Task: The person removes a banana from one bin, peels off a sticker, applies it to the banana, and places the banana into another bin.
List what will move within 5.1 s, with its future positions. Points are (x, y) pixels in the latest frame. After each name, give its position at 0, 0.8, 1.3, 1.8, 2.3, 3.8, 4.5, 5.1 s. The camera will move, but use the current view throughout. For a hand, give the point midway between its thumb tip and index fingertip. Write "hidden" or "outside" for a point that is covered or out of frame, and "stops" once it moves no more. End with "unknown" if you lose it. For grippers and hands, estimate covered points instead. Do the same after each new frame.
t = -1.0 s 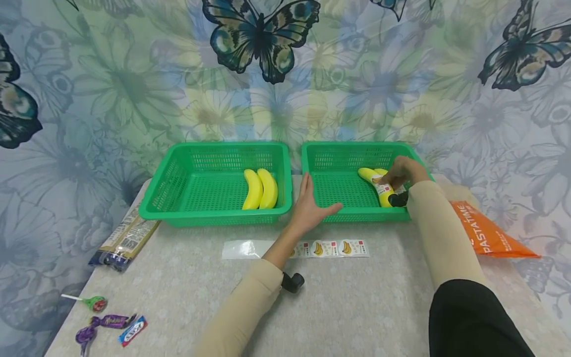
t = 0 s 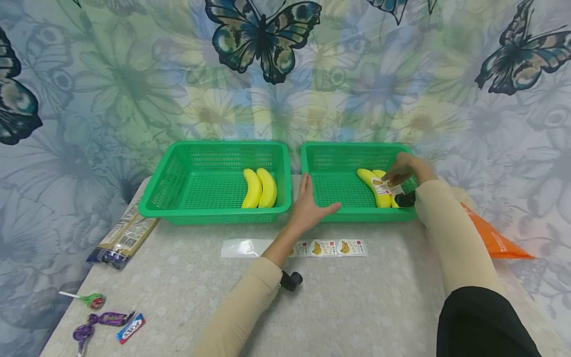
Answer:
right hand: (378, 180) (376, 175) (363, 178) (349, 186) (342, 192) (257, 179) (235, 169) (240, 172)

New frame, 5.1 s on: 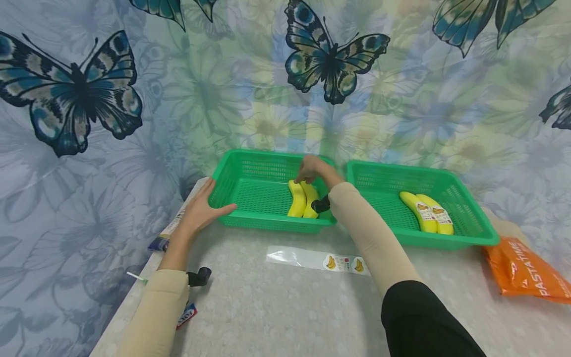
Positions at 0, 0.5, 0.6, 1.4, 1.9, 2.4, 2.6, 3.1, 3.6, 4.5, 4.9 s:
yellow banana: (298, 198) (298, 199) (296, 200) (293, 198) (296, 193) (301, 187) (305, 181) (317, 184) (340, 202) (363, 292) (368, 308)
right hand: (290, 182) (290, 189) (289, 192) (285, 193) (289, 185) (294, 178) (298, 173) (308, 173) (327, 188) (351, 268) (357, 287)

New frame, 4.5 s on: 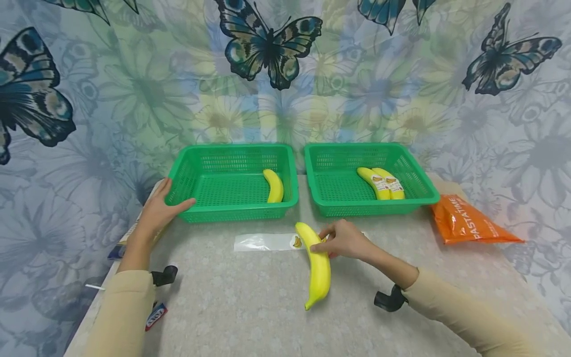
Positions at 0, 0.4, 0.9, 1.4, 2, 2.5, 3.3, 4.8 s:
yellow banana: (319, 265) (326, 279) (327, 282) stops
left hand: (175, 188) (174, 187) (174, 188) (163, 187) (241, 227) (287, 248) (282, 255) (282, 255)
right hand: (308, 245) (316, 261) (316, 265) (316, 266) (316, 267) (315, 268) (314, 269) (290, 235)

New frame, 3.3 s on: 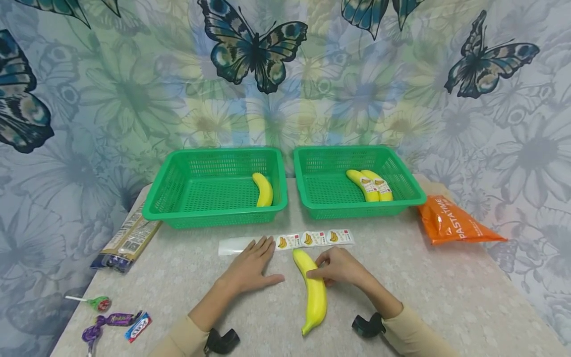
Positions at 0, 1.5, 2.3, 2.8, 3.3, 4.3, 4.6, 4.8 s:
white banana sticker: (288, 242) (288, 242) (284, 243) (285, 243) (291, 241) (303, 241) (308, 241) (310, 241)
left hand: (272, 259) (271, 259) (271, 260) (272, 259) (272, 259) (272, 257) (286, 263) (297, 272)
right hand: (304, 272) (279, 239) (275, 244) (276, 243) (279, 237) (294, 230) (299, 230) (303, 231)

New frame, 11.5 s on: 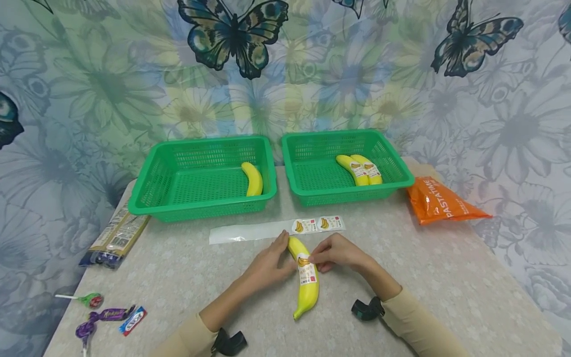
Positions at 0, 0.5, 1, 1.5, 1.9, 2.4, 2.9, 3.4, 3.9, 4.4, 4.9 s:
yellow banana: (308, 276) (308, 276) (308, 276) (308, 276) (308, 276) (308, 276) (308, 277) (310, 274) (333, 259) (349, 210) (347, 162)
white banana sticker: (306, 270) (306, 270) (306, 270) (306, 270) (306, 270) (306, 270) (305, 270) (308, 268) (329, 252) (343, 203) (343, 157)
left hand: (287, 248) (290, 266) unknown
right hand: (302, 261) (302, 262) (301, 265) (301, 265) (300, 265) (300, 265) (299, 265) (301, 264) (321, 247) (338, 197) (336, 153)

